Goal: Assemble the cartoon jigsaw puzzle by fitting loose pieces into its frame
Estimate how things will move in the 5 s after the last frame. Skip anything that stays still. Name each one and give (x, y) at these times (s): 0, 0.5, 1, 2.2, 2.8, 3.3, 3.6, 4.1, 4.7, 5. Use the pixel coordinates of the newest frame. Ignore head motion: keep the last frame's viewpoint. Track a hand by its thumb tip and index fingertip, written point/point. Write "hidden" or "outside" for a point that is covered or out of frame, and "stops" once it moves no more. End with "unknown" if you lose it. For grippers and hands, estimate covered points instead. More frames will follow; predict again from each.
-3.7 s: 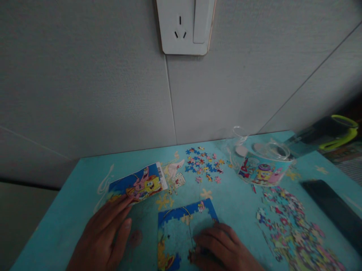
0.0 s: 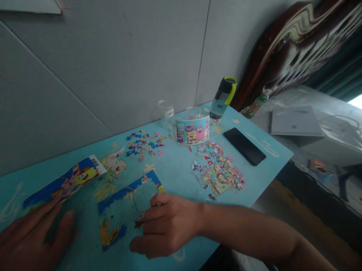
blue cartoon reference picture: hidden hidden (72, 184) (56, 174) (50, 183) (58, 183) (66, 185) (64, 186) (71, 185) (73, 186)
curved light-blue cartoon label: (193, 131) (193, 131) (193, 131) (201, 126) (196, 127) stops
small blue and red jigsaw piece: hidden hidden hidden hidden hidden hidden hidden hidden (158, 152) (163, 161)
right hand: (139, 253)/(133, 244) (140, 239)/(140, 232) (195, 131)/(196, 119) (217, 119)/(215, 118) (217, 125)/(218, 111) (220, 119)/(218, 111) (152, 141)/(149, 138) (138, 135)/(139, 133) (158, 150)/(160, 150) (167, 159)/(166, 158)

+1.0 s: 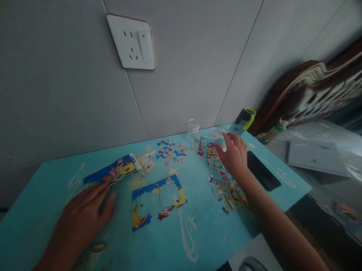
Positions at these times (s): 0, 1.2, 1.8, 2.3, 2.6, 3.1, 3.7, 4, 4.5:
blue cartoon reference picture: (113, 172) (109, 161) (106, 166) (110, 168) (115, 171) (114, 171) (116, 172) stops
curved light-blue cartoon label: (210, 149) (219, 144) (214, 144) stops
small blue and red jigsaw piece: hidden hidden hidden hidden hidden hidden (181, 159) (184, 168) (184, 169)
left hand: (114, 198)/(114, 184) (96, 197)/(97, 178) (92, 200)/(92, 179) (102, 198)/(105, 178) (110, 199)/(115, 181) (109, 201)/(116, 183) (111, 202)/(115, 184) (113, 204)/(117, 185) (115, 207)/(117, 188)
right hand: (215, 147)/(217, 137) (234, 140)/(232, 139) (234, 145)/(235, 133) (238, 141)/(236, 134) (182, 149)/(178, 147) (164, 142)/(165, 141) (182, 157)/(182, 158) (187, 167)/(186, 166) (187, 170)/(185, 169)

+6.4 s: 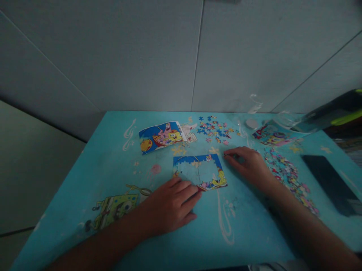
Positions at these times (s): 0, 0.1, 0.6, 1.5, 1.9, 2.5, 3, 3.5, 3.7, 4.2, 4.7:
left hand: (197, 216)/(203, 195) (197, 215)/(202, 194) (179, 184)/(181, 180) (177, 194)/(178, 169) (177, 193)/(178, 169) stops
right hand: (228, 157)/(224, 155) (228, 157)/(225, 155) (218, 180)/(211, 177) (212, 190)/(205, 187) (212, 189)/(204, 188) (211, 189)/(204, 188) (211, 189)/(203, 187) (211, 189)/(203, 186) (211, 190)/(203, 187) (212, 189)/(204, 186) (218, 184)/(209, 179)

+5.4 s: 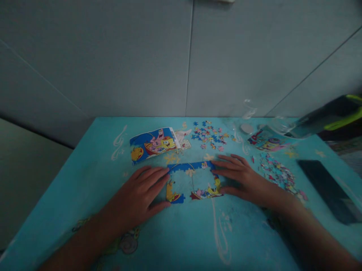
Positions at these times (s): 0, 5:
right hand: (222, 190)/(212, 171) outside

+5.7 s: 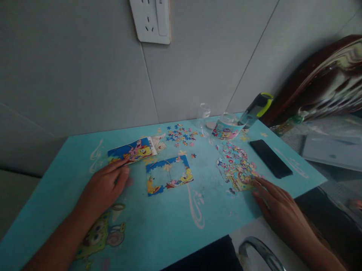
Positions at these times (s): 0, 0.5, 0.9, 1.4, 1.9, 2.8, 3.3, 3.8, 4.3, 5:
small blue and red jigsaw piece: (193, 155) (195, 154) (195, 155) (166, 183) (162, 187) (163, 186) (163, 188) (163, 187) (168, 179) (183, 162)
left hand: (129, 171)/(131, 169) (135, 175)/(139, 168) (154, 195)/(162, 187) (155, 200)/(163, 192) (156, 201)/(162, 194) stops
right hand: (255, 197)/(251, 182) (198, 154)/(196, 150) (197, 155)/(196, 154) (171, 181)/(165, 181) (170, 180)/(162, 181) (170, 183)/(163, 182) (169, 189)/(165, 185) (169, 185)/(167, 185) (170, 178)/(169, 180) (186, 161)/(183, 162)

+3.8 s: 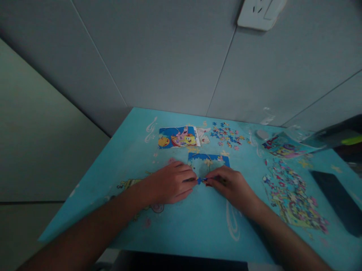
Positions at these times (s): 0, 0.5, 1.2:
small blue and red jigsaw piece: (203, 180) (211, 175) (226, 163)
right hand: (209, 180)/(206, 179) (213, 174)/(210, 176) (230, 164)/(224, 163)

